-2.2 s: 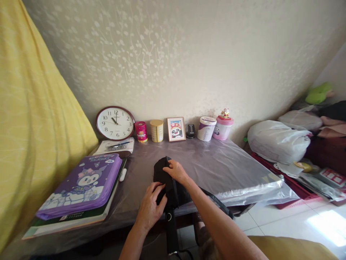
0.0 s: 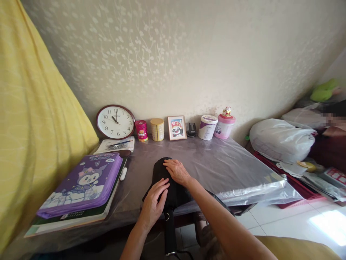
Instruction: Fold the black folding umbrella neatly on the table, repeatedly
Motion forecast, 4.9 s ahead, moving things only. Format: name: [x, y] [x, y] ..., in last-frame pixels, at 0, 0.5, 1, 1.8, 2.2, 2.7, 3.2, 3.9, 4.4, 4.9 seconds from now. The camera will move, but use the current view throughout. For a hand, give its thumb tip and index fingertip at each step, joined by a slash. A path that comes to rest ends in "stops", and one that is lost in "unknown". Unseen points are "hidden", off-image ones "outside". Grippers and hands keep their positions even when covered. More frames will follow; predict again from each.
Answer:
left hand: [167, 191]/[171, 185] [166, 192]/[170, 185] [165, 192]/[170, 185] [165, 191]/[170, 185] [165, 192]/[170, 186] [165, 191]/[170, 185] [162, 191]/[164, 181] [156, 191]/[160, 183] [152, 198]/[155, 194] [165, 205]/[175, 211]
right hand: [168, 168]/[163, 165] [181, 162]/[177, 160] [185, 170]/[183, 170] [166, 170]/[162, 166] [165, 167]/[162, 162] [164, 166]/[162, 161] [165, 173]/[169, 164] [163, 175]/[170, 164] [160, 178]/[169, 165] [160, 178]/[169, 165]

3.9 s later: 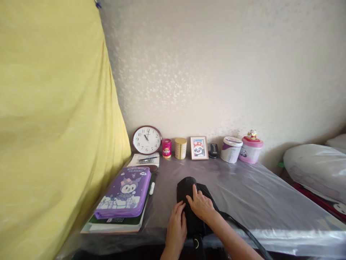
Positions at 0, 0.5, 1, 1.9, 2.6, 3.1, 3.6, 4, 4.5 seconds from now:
black folding umbrella: [194, 212] [192, 212] [194, 210] [199, 201] [207, 203] [203, 202] [208, 201] [205, 201] [208, 201]
left hand: [183, 213]/[186, 204] [180, 220]/[182, 216] [193, 232]/[203, 241] [218, 235]/[202, 227] [231, 233]/[229, 236] [232, 239]/[215, 236] [233, 238]/[234, 241] [233, 238]/[227, 248] [232, 238]/[225, 241]
right hand: [189, 196]/[194, 185] [186, 199]/[193, 186] [186, 199]/[194, 186] [198, 189]/[205, 181] [204, 184]/[205, 176] [201, 188]/[208, 174] [207, 181]/[205, 174] [203, 184]/[206, 174] [207, 183]/[206, 175]

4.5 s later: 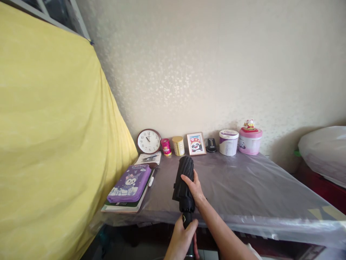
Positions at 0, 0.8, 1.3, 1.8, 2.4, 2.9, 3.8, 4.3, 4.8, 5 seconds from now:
black folding umbrella: [185, 189] [183, 192] [181, 195] [181, 194] [179, 198] [179, 199] stops
left hand: [198, 217]/[196, 220] [195, 220]/[190, 219] [196, 221]/[193, 221] [194, 221]/[188, 216] [191, 220]/[188, 226] [191, 220]/[179, 214] [191, 220]/[181, 214] [191, 224]/[187, 222] [187, 222]/[184, 218] [189, 222]/[185, 220]
right hand: [184, 174]/[190, 168] [179, 177]/[186, 170] [177, 180]/[183, 172] [177, 179]/[182, 173] [177, 181]/[179, 177] [175, 183]/[181, 178] [174, 183]/[181, 177] [175, 181]/[180, 178] [177, 179]/[180, 179] [175, 182]/[180, 180]

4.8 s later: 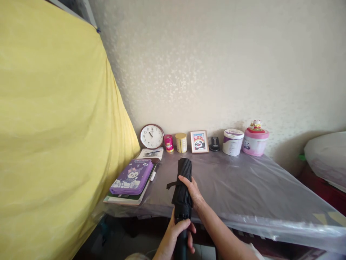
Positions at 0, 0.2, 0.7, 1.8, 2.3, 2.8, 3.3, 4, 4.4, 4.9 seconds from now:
black folding umbrella: [183, 195] [182, 197] [181, 197] [178, 203] [177, 203] [171, 202] [170, 200] [175, 203] [179, 199] [183, 197]
left hand: [190, 218]/[186, 214] [192, 218]/[187, 216] [191, 219]/[177, 204] [185, 208]/[175, 197] [183, 206]/[177, 199] [177, 204]/[170, 193] [173, 208]/[164, 187] [180, 208]/[174, 195] [183, 207]/[172, 190] [177, 224]/[173, 196]
right hand: [180, 176]/[183, 176] [178, 178]/[183, 177] [177, 178]/[183, 176] [171, 187]/[176, 178] [173, 189]/[170, 193] [174, 191]/[173, 191] [172, 193]/[171, 193] [175, 187]/[174, 190] [183, 174]/[180, 178] [188, 173]/[187, 174]

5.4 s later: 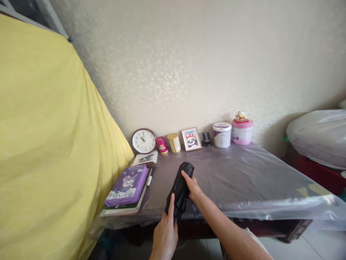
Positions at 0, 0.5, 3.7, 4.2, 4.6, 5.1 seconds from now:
black folding umbrella: [179, 195] [180, 195] [202, 195] [194, 191] [185, 186] [185, 189]
left hand: [172, 222]/[171, 197] [178, 214]/[174, 201] [186, 221]/[193, 226] [189, 217]/[185, 204] [186, 209]/[177, 200] [183, 212]/[176, 198]
right hand: [181, 171]/[181, 173] [188, 170]/[192, 163] unknown

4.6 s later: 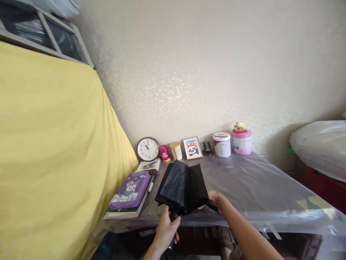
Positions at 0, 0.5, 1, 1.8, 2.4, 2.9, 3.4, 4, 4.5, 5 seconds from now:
black folding umbrella: [182, 192] [183, 195] [183, 195] [190, 194] [188, 191] [186, 193] [186, 195] stops
left hand: [181, 214]/[174, 206] [180, 219]/[174, 205] [181, 216]/[170, 205] [188, 217]/[179, 205] unknown
right hand: [193, 200]/[192, 197] [204, 203]/[202, 202] [212, 198]/[212, 200] [206, 174]/[204, 175] [194, 189]/[190, 184] [187, 182]/[181, 173] [177, 177]/[174, 178] [173, 189]/[172, 189] [172, 188]/[173, 191] [175, 193]/[176, 195]

